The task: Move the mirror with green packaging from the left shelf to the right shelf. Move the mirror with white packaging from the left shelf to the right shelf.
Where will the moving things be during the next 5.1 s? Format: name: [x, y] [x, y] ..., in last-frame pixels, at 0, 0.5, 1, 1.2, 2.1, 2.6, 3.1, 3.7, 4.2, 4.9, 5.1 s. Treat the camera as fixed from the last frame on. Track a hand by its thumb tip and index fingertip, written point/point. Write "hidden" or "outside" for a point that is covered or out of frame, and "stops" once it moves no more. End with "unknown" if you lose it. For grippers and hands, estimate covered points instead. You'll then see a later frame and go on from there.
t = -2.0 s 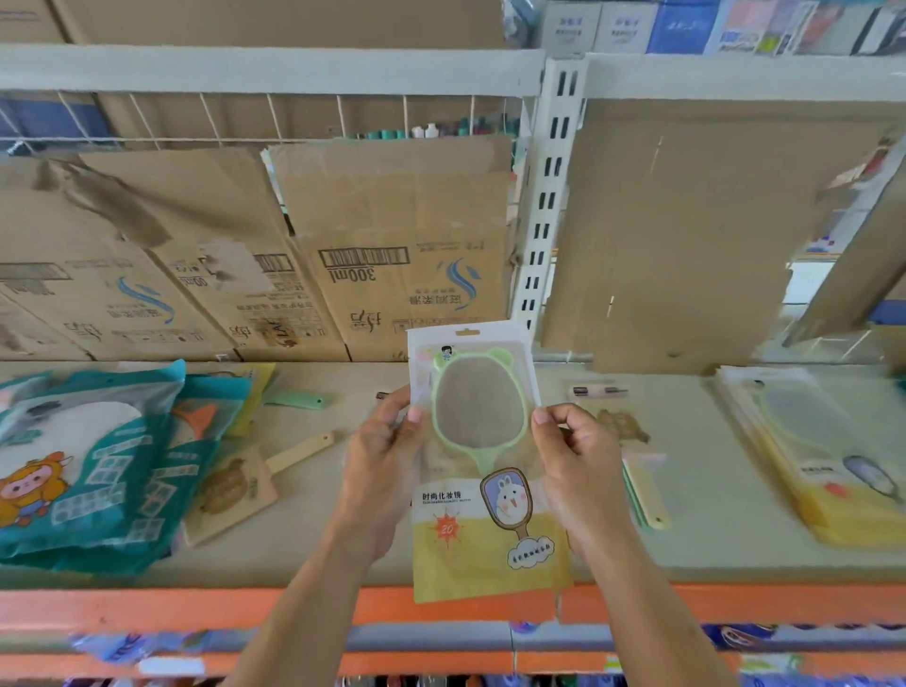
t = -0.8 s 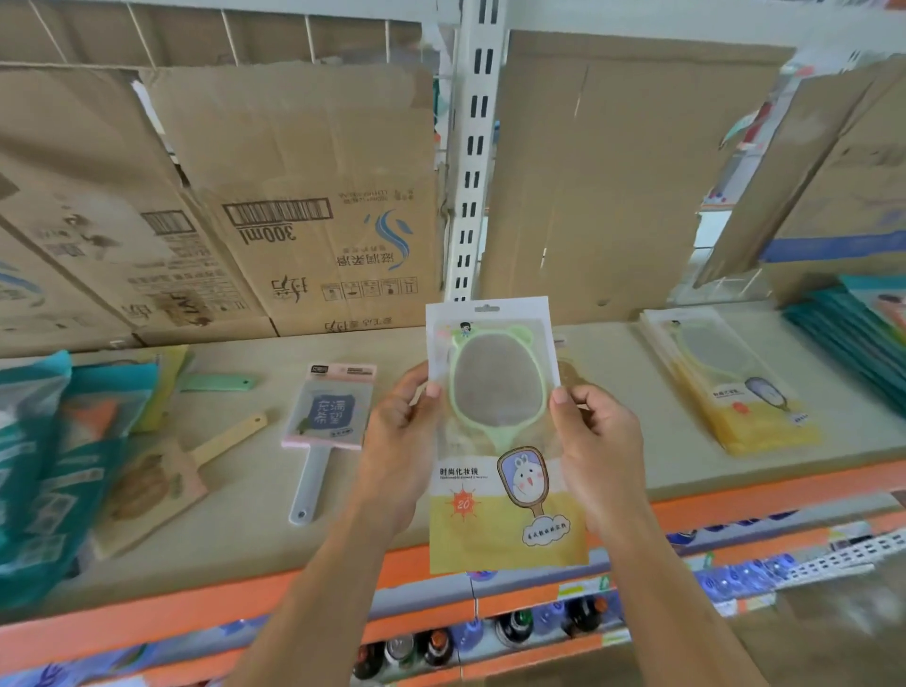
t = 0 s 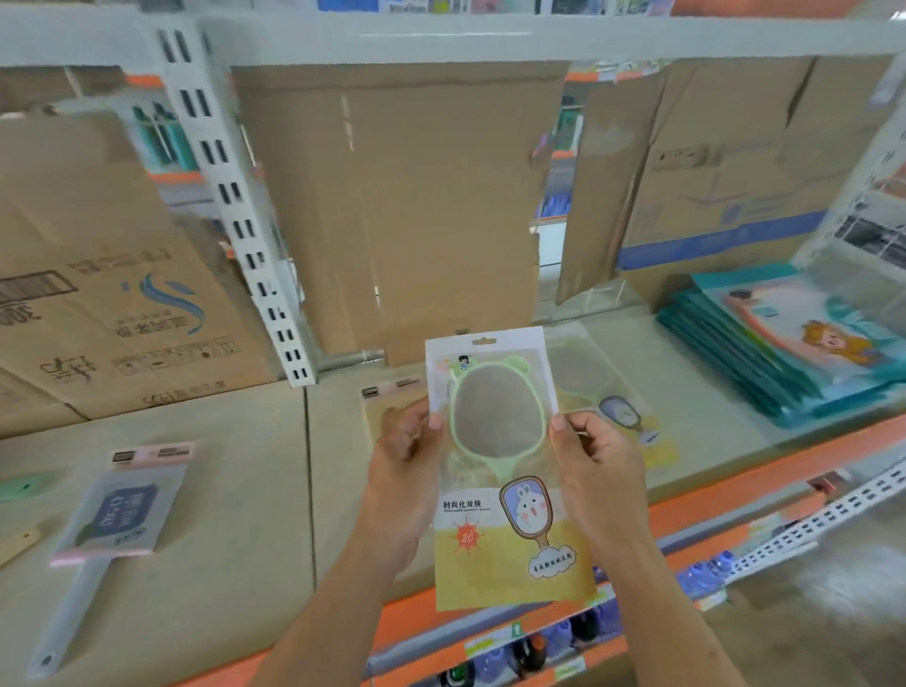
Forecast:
green hand mirror in yellow-white packet: [501, 465] [600, 418] [585, 404] [582, 404] [584, 402] [588, 393] stops
white square hand mirror with blue label: [113, 527] [113, 527] [113, 527] [113, 527] [113, 527] [113, 527] [113, 527] [113, 527] [113, 527] [136, 516] [135, 522]
left hand: [442, 412]/[459, 394] [551, 390]/[574, 374] [546, 386]/[550, 366] [544, 386]/[531, 362] [542, 386]/[546, 415] [457, 401]/[446, 379] [238, 520]/[235, 469] outside outside [42, 569]/[70, 551] [32, 560]/[47, 573]
right hand: [558, 413]/[545, 436] [640, 368]/[641, 391] [624, 365]/[612, 375] [622, 363]/[609, 371] [624, 366]/[618, 344] [540, 372]/[528, 346] [370, 457]/[363, 417] [172, 542]/[184, 493] [67, 580]/[89, 528] [119, 536]/[129, 494] [131, 516]/[140, 481]

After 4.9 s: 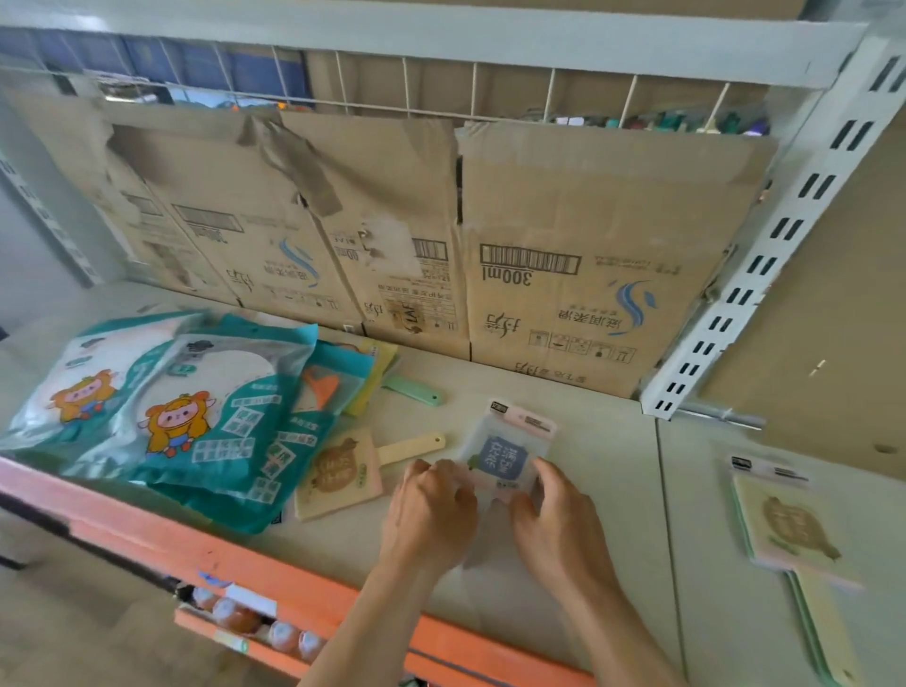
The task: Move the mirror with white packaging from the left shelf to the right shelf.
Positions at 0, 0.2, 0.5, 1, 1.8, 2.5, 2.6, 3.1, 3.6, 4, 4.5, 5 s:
white square hand mirror with blue label: [500, 465] [505, 472] [514, 487] [568, 497] [784, 530] [776, 525] [774, 526] [764, 530] [770, 531] [771, 530] [764, 529] [768, 509]
left hand: [460, 480]/[466, 471] [463, 472]/[467, 488] [464, 498]/[471, 483] [526, 515]/[564, 506] [761, 539]/[847, 541] [776, 533]/[765, 495] [776, 534]/[765, 498] [773, 551]/[757, 530] [766, 560]/[766, 549] [778, 556]/[786, 554] [773, 552]/[790, 552] [708, 532]/[700, 501]
right hand: [515, 487]/[518, 451] [533, 477]/[536, 447] [542, 497]/[544, 476] [622, 523]/[601, 520] [872, 563]/[864, 549] [856, 545]/[850, 516] [856, 546]/[849, 518] [846, 553]/[833, 535] [847, 564]/[844, 563] [843, 572]/[834, 549] [838, 576]/[821, 557] [902, 556]/[883, 513]

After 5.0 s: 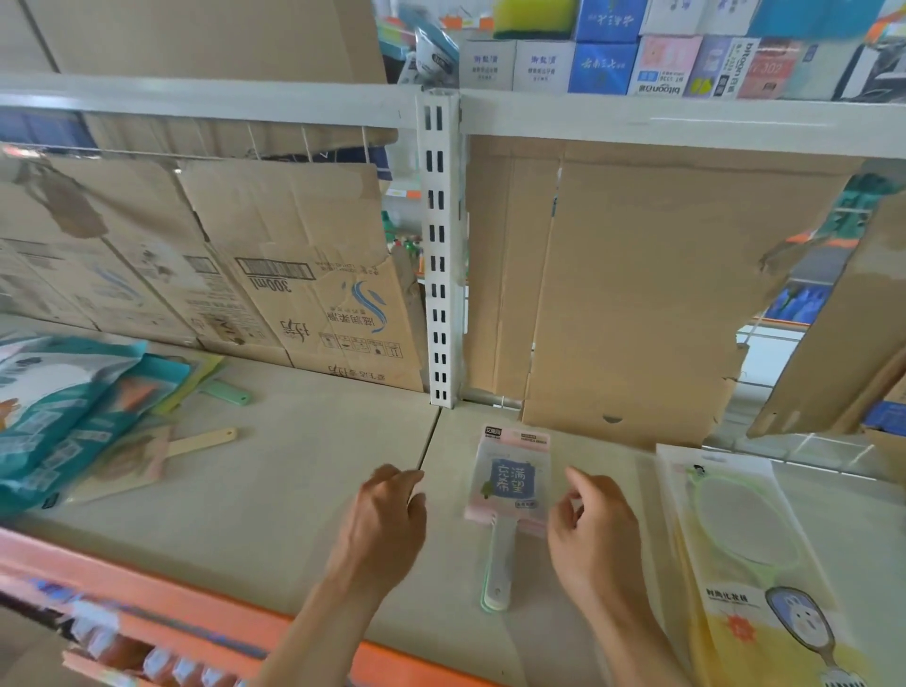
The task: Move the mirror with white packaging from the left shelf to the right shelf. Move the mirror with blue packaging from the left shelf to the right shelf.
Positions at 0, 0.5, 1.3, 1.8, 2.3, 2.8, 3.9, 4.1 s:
grey round mirror in teal pouch: [50, 390] [50, 390] [50, 390] [31, 407] [49, 427] [103, 448] [172, 462] [198, 457]
left hand: [416, 490]/[423, 466] [301, 465]/[290, 419] [46, 463]/[28, 407] [5, 449]/[22, 412] [9, 453]/[49, 457] [45, 503]/[87, 496] [39, 450]/[33, 486] [64, 432]/[75, 460]
right hand: [566, 498]/[566, 466] [391, 468]/[419, 428] [101, 460]/[169, 433] [74, 465]/[141, 439] [118, 450]/[139, 438] [135, 466]/[121, 472] [204, 454]/[181, 438] [230, 450]/[234, 426]

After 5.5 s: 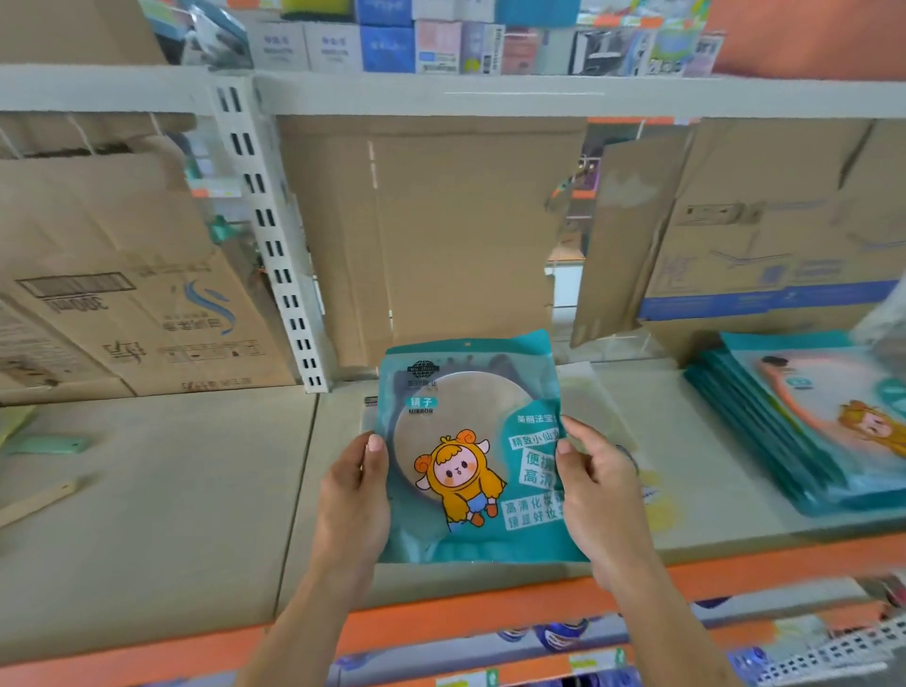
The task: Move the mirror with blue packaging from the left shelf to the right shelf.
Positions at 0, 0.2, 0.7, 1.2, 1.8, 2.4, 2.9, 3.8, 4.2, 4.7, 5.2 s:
grey round mirror in teal pouch: [474, 450] [513, 450] [587, 443] [636, 425] [708, 399] [767, 400] [803, 406] [788, 418] [786, 415] [788, 411] [786, 401]
left hand: [376, 434]/[404, 455] [422, 426]/[449, 439] [508, 401]/[532, 422] [566, 380]/[589, 399] [644, 353]/[669, 372] [726, 352]/[743, 372] [797, 368]/[793, 375] [816, 401]/[802, 389] [804, 397]/[801, 397] [810, 393]/[795, 395] [800, 423]/[776, 416]
right hand: [558, 442]/[550, 412] [604, 444]/[590, 418] [688, 442]/[673, 428] [738, 410]/[735, 396] [818, 371]/[792, 363] [887, 372]/[869, 346] outside/[898, 358] outside/[899, 387] outside/[892, 383] outside/[905, 381] outside/[889, 341]

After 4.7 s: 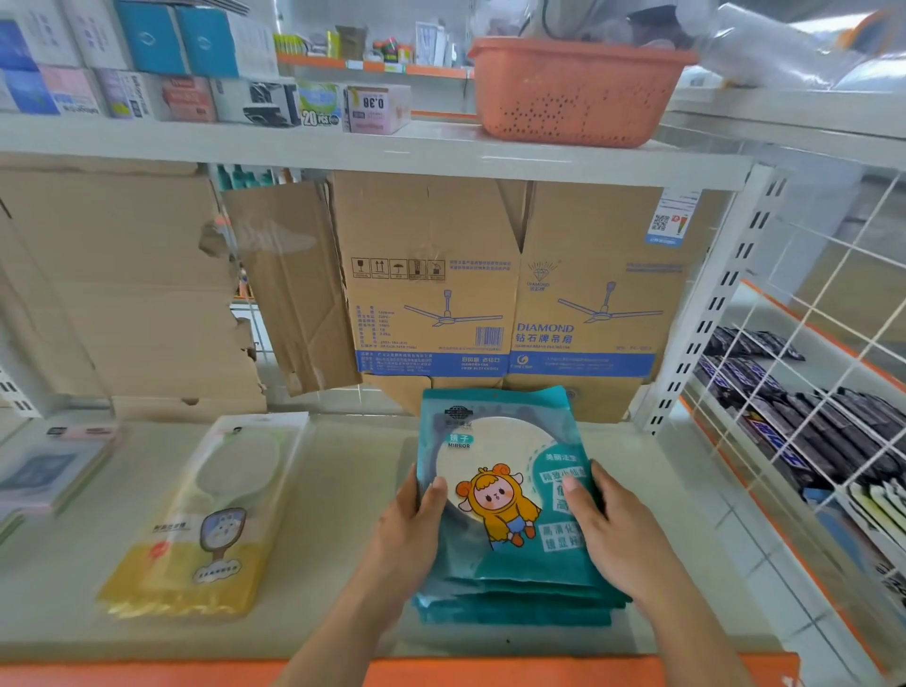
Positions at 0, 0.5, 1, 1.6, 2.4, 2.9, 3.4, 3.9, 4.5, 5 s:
grey round mirror in teal pouch: [510, 489] [502, 461] stops
left hand: [437, 472]/[448, 472] [390, 506]/[398, 494] [136, 548]/[153, 524] outside outside outside outside outside outside outside
right hand: [561, 473]/[563, 470] [523, 464]/[538, 421] [280, 482]/[299, 444] [163, 528]/[175, 539] [8, 521]/[41, 484] outside outside outside outside outside

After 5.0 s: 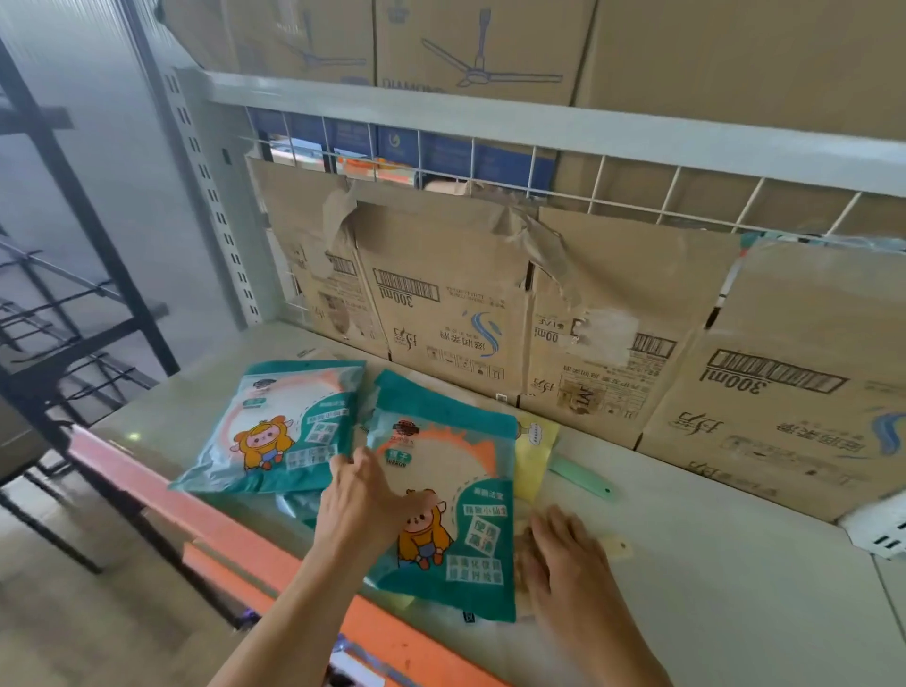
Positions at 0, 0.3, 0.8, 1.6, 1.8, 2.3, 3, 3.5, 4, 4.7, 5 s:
orange round mirror in teal pouch: [442, 499] [446, 496] [495, 505] [715, 602] [792, 645] outside outside outside outside outside outside
left hand: [435, 493]/[374, 452] [395, 462]/[392, 487] [434, 453]/[440, 471] [634, 518]/[650, 541] [702, 554]/[723, 578] [862, 631]/[876, 649] outside outside outside outside outside
right hand: [523, 533]/[534, 489] [527, 534]/[535, 490] [575, 516]/[556, 525] [836, 642]/[803, 643] outside outside outside outside outside outside unknown

